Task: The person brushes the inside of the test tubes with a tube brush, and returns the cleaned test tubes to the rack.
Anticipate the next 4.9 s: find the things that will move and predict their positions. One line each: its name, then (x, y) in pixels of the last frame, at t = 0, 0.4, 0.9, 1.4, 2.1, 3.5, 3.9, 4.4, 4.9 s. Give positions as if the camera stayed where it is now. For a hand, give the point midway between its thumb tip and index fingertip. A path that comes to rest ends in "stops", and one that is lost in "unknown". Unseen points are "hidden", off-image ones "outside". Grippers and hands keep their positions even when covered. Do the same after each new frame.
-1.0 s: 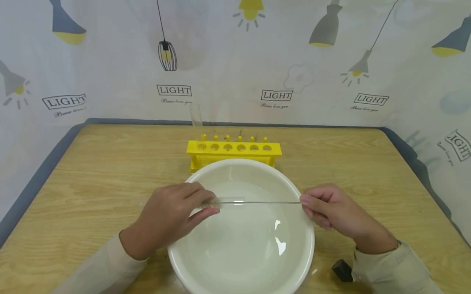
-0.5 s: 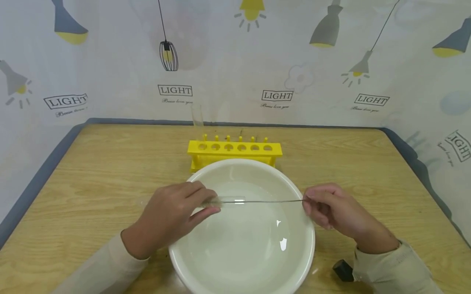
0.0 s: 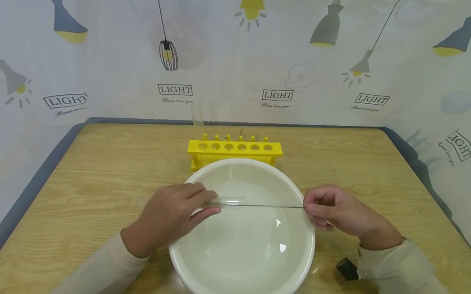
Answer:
clear glass test tube: (194, 201) (191, 202) (185, 199) (181, 200) (176, 200) (178, 197) (179, 197) (177, 192) (173, 190)
wire-handled tube brush: (245, 206) (242, 207) (239, 201) (240, 200) (240, 200) (249, 197) (252, 196) (254, 191) (257, 188)
left hand: (220, 203) (219, 202) (212, 199) (208, 200) (202, 203) (203, 197) (204, 198) (202, 191) (199, 189)
right hand: (304, 210) (300, 213) (297, 201) (296, 200) (297, 201) (306, 198) (314, 193) (317, 189) (320, 185)

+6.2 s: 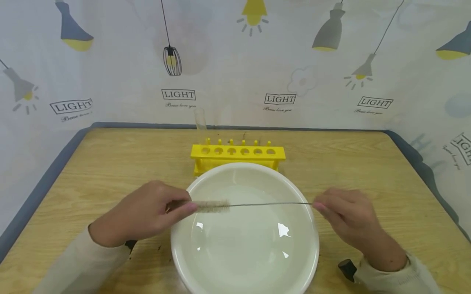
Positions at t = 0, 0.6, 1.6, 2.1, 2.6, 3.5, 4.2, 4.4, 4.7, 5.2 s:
clear glass test tube: (171, 207) (175, 210) (189, 219) (190, 215) (192, 213) (194, 223) (194, 222) (194, 222) (196, 220) (197, 217)
wire-handled tube brush: (253, 205) (248, 208) (233, 217) (236, 213) (231, 215) (218, 224) (218, 225) (219, 225) (222, 221) (229, 217)
left hand: (193, 210) (197, 212) (206, 222) (216, 217) (221, 215) (222, 226) (218, 226) (218, 227) (219, 225) (220, 220)
right hand: (313, 205) (306, 206) (292, 221) (296, 217) (293, 218) (278, 236) (277, 231) (280, 233) (285, 233) (292, 226)

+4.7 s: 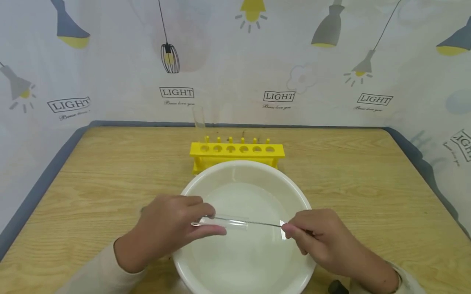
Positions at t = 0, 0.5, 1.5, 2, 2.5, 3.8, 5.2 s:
clear glass test tube: (195, 218) (195, 215) (192, 211) (188, 209) (187, 207) (180, 197) (171, 206)
wire-handled tube brush: (221, 219) (228, 216) (234, 213) (237, 209) (235, 206) (258, 199) (244, 202)
left hand: (218, 223) (219, 218) (215, 215) (211, 211) (210, 210) (204, 198) (192, 210)
right hand: (284, 231) (291, 224) (296, 218) (295, 214) (294, 211) (319, 202) (301, 208)

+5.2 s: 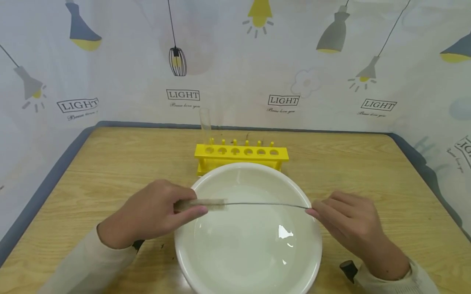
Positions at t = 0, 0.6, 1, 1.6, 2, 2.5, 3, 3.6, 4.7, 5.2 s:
clear glass test tube: (177, 206) (180, 211) (188, 219) (193, 220) (196, 218) (195, 213) (194, 211) (186, 209) (189, 202) (181, 205)
wire-handled tube brush: (249, 203) (243, 208) (236, 218) (223, 220) (227, 223) (233, 220) (234, 219) (230, 215) (245, 207) (250, 209)
left hand: (197, 210) (198, 214) (207, 224) (215, 227) (219, 226) (216, 220) (213, 218) (208, 214) (208, 204) (206, 207)
right hand: (306, 210) (300, 214) (295, 219) (287, 236) (293, 240) (301, 237) (302, 235) (296, 235) (304, 218) (308, 217)

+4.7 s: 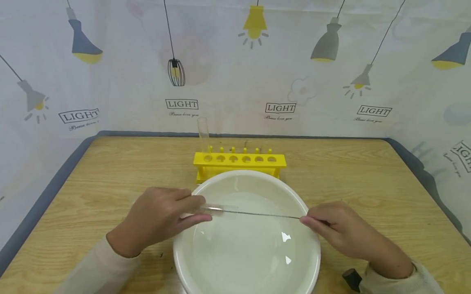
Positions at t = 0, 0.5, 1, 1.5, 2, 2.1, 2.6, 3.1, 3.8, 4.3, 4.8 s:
clear glass test tube: (187, 208) (179, 212) (177, 215) (174, 217) (169, 216) (169, 216) (164, 215) (148, 213) (178, 156) (197, 121) (214, 111)
wire-handled tube brush: (243, 213) (248, 215) (248, 217) (254, 218) (265, 217) (267, 217) (272, 216) (282, 211) (270, 222) (266, 220) (265, 225)
left hand: (206, 210) (204, 213) (199, 217) (196, 218) (192, 217) (192, 217) (188, 216) (174, 212) (186, 161) (208, 127) (221, 110)
right hand: (302, 224) (306, 222) (305, 221) (314, 221) (332, 218) (334, 217) (339, 216) (341, 211) (330, 217) (324, 219) (316, 224)

